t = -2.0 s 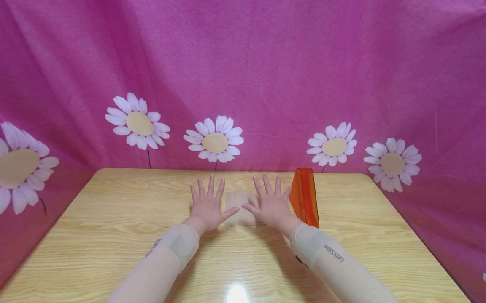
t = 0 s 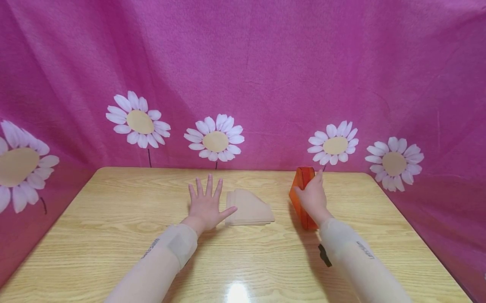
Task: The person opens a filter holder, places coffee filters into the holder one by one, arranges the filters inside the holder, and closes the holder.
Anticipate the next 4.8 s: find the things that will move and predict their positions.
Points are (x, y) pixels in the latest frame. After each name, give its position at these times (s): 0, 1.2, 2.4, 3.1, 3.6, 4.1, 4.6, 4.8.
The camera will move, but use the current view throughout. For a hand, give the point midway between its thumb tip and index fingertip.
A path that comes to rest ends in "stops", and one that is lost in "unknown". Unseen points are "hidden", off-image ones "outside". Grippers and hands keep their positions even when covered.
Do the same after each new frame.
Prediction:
orange filter holder with hinged lid: (303, 199) (301, 203) (282, 209) (274, 215) (272, 216) (268, 218) (264, 220) (263, 220)
stack of brown paper coffee filters: (249, 209) (250, 208) (232, 199) (226, 198) stops
right hand: (310, 176) (298, 187) (280, 202) (270, 206) (261, 196) (258, 200) (254, 202) (254, 202)

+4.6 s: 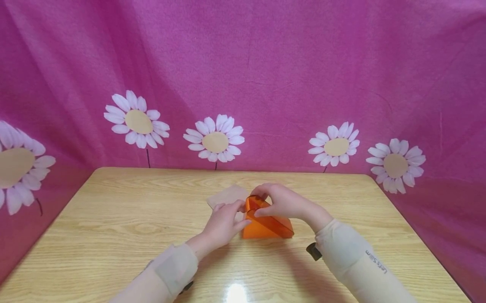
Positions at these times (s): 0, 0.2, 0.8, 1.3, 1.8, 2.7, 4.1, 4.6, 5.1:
orange filter holder with hinged lid: (265, 222) (263, 222) (259, 223) (255, 224) (249, 224) (241, 226) (233, 225) (229, 225) (227, 225)
left hand: (253, 212) (251, 212) (247, 213) (242, 214) (236, 215) (225, 214) (211, 212) (205, 210) (203, 209)
right hand: (255, 204) (254, 204) (254, 203) (256, 201) (257, 199) (264, 196) (270, 197) (275, 204) (278, 208)

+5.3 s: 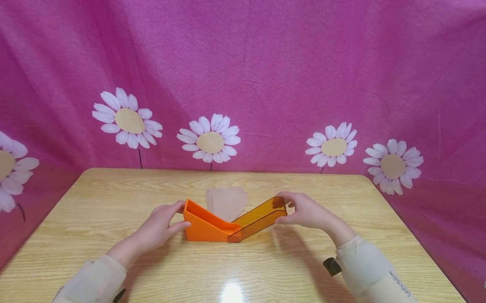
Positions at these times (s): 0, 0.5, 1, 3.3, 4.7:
stack of brown paper coffee filters: (227, 203) (227, 203) (227, 203) (260, 199) (289, 224)
right hand: (275, 211) (275, 208) (242, 213) (273, 212) (282, 210)

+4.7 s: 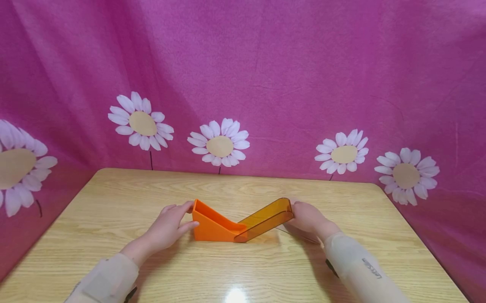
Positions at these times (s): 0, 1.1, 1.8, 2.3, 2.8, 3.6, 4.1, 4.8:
stack of brown paper coffee filters: (297, 231) (297, 238) (299, 244) stops
brown paper coffee filter: hidden hidden (304, 230) (303, 226) (318, 203) (262, 177) (237, 195) (227, 204)
right hand: (290, 216) (294, 230) (307, 224) (310, 221) (326, 200) (275, 175) (246, 189) (237, 198)

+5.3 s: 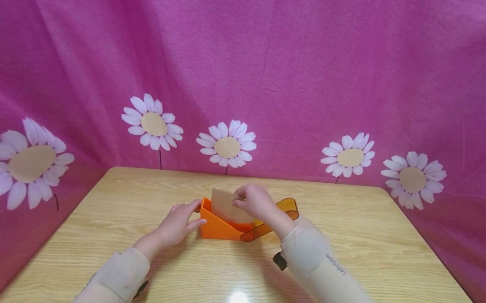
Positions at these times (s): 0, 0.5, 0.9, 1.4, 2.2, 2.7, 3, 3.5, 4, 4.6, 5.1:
brown paper coffee filter: hidden hidden hidden hidden hidden hidden hidden (307, 233) (307, 232) (308, 229) (316, 221)
right hand: (238, 202) (235, 207) (233, 209) (233, 210) (231, 211) (252, 185) (301, 176) (311, 223) (310, 227) (313, 220) (323, 212)

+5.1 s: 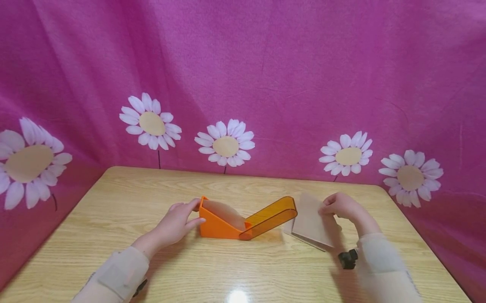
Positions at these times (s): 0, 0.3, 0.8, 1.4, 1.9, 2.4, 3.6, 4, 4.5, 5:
brown paper coffee filter: (314, 220) (318, 215) (320, 196) (311, 181) (286, 176) (255, 188) (229, 210) (226, 211) (223, 212) (222, 211)
right hand: (321, 211) (324, 205) (327, 187) (320, 174) (296, 169) (265, 180) (236, 203) (234, 206) (232, 208) (229, 209)

